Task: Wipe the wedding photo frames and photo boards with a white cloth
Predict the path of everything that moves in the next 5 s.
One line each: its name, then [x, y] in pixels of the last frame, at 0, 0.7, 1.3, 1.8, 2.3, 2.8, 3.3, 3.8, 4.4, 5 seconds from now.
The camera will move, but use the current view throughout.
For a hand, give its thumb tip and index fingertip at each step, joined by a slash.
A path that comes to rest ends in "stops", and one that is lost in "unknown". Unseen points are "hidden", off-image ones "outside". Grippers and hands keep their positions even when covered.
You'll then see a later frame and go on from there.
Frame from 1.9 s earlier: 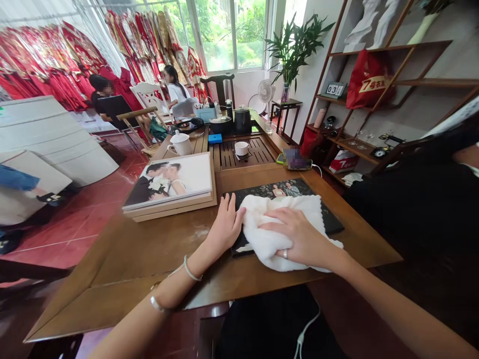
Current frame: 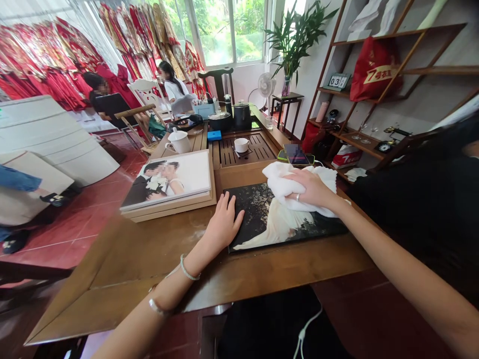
white cloth: [299, 186] [311, 197] [302, 218] [304, 192] [297, 228] [299, 198] [283, 222] [295, 205] [279, 223] [277, 200]
left hand: [242, 211]/[235, 197] [243, 212]/[236, 198] [242, 211]/[237, 197] [242, 212]/[236, 197] [242, 212]/[236, 197] [243, 211]/[237, 197] [238, 210]/[237, 198] [237, 210]/[237, 197] [232, 209]/[235, 194] [234, 204]/[233, 188]
right hand: [286, 194]/[280, 180] [299, 200]/[291, 186] [293, 237]/[281, 219] [290, 199]/[283, 181] [295, 247]/[269, 226] [280, 203]/[272, 184] [273, 242]/[255, 220] [276, 211]/[266, 193] [263, 244]/[250, 218] [257, 208]/[250, 188]

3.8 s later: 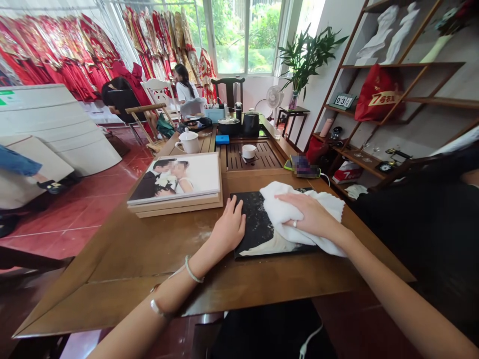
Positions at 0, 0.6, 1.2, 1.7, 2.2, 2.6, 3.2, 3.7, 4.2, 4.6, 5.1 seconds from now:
white cloth: [302, 214] [286, 231] [284, 208] [271, 222] [322, 233] [310, 199] [330, 235] [310, 204] [303, 237] [317, 215] [287, 227]
left hand: [244, 215]/[244, 202] [238, 212]/[242, 198] [241, 208]/[241, 192] [248, 207]/[244, 193] [252, 213]/[244, 196] [254, 220]/[245, 199] [251, 218]/[242, 199] [252, 219]/[243, 199] [252, 220]/[242, 200] [252, 219]/[242, 199] [241, 216]/[242, 201]
right hand: [282, 219]/[273, 200] [268, 251]/[256, 223] [263, 215]/[258, 193] [244, 235]/[241, 209] [299, 234]/[293, 209] [298, 203]/[292, 182] [313, 240]/[304, 214] [289, 203]/[289, 183] [290, 256]/[275, 228] [303, 219]/[293, 197] [269, 242]/[258, 216]

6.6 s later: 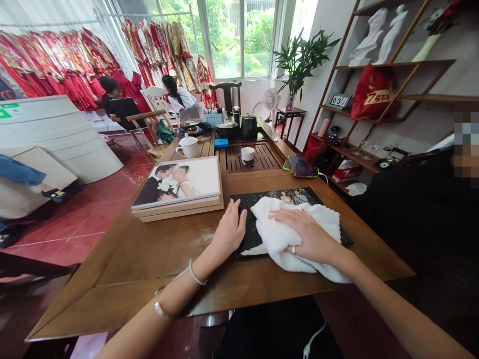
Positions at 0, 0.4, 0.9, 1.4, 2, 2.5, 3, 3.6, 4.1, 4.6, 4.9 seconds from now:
white cloth: [297, 234] [277, 209] [282, 241] [315, 209] [324, 224] [315, 210] [308, 212] [301, 212] [285, 219] [293, 220] [278, 208]
right hand: [282, 245]/[268, 220] [254, 216]/[250, 196] [267, 263]/[251, 236] [298, 211]/[290, 192] [306, 231]/[296, 208] [303, 218]/[291, 199] [295, 221]/[285, 201] [287, 221]/[277, 201] [271, 234]/[260, 214] [277, 230]/[266, 209] [259, 215]/[253, 197]

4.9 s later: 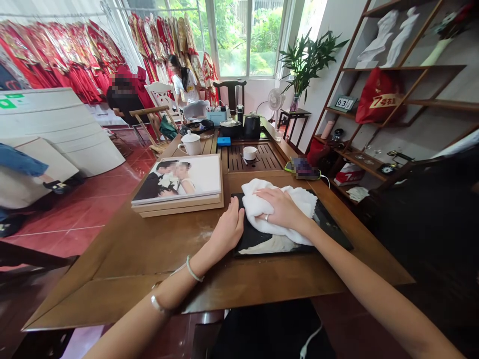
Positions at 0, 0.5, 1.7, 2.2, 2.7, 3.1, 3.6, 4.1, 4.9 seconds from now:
white cloth: [278, 208] [292, 240] [297, 242] [317, 210] [323, 217] [327, 229] [309, 200] [325, 236] [303, 206]
left hand: [243, 209]/[239, 197] [245, 211]/[243, 203] [252, 218]/[246, 202] [251, 220]/[245, 205] stops
right hand: [259, 215]/[253, 197] [274, 248]/[263, 224] [282, 258]/[269, 232] [304, 212]/[295, 194] [308, 221]/[300, 202] [314, 236]/[303, 213] [297, 203]/[291, 187] [311, 243]/[301, 220] [283, 210]/[278, 193]

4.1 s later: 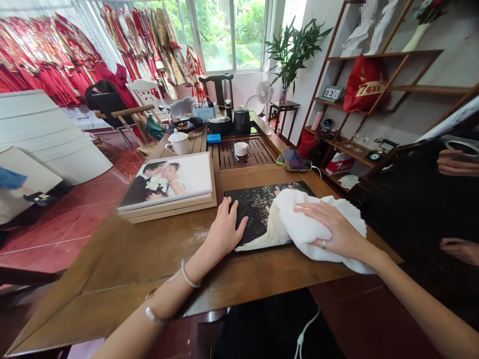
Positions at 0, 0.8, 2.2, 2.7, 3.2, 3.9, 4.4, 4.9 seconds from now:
white cloth: [319, 226] [295, 199] [285, 226] [298, 207] [281, 221] [271, 199] [269, 225] [314, 232]
left hand: [246, 217]/[238, 202] [245, 217]/[238, 203] [246, 219]/[239, 204] [247, 218]/[239, 202] [240, 210]/[234, 195] [245, 211]/[237, 193] [246, 210]/[237, 190] [252, 222]/[242, 202]
right hand: [306, 235]/[294, 213] [277, 204]/[270, 187] [269, 240]/[257, 216] [276, 210]/[271, 192] [262, 233]/[252, 210] [249, 203]/[245, 185] [240, 239]/[233, 214] [294, 240]/[283, 215]

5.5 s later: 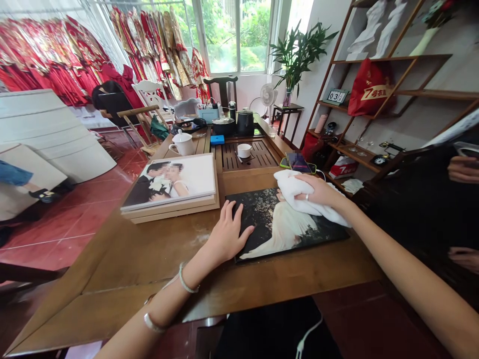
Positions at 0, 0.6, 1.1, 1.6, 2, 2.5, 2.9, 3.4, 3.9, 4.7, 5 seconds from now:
white cloth: [309, 195] [319, 233] [312, 202] [311, 236] [315, 217] [292, 209] [312, 234] [291, 202] [297, 242] [280, 221] [294, 242]
left hand: [252, 226]/[243, 207] [253, 224]/[241, 207] [255, 225]/[242, 209] [254, 224]/[241, 208] [255, 222]/[241, 207] [255, 222]/[242, 207] [254, 224]/[241, 207] [254, 223]/[241, 207] [243, 219]/[241, 207] [240, 218]/[242, 207] [239, 218]/[242, 207]
right hand: [296, 196]/[290, 180] [307, 247]/[293, 220] [293, 203]/[289, 186] [296, 251]/[283, 224] [297, 221]/[290, 200] [273, 212]/[267, 192] [296, 249]/[283, 221] [270, 206]/[265, 188] [283, 258]/[268, 229] [262, 230]/[252, 208] [291, 263]/[267, 236]

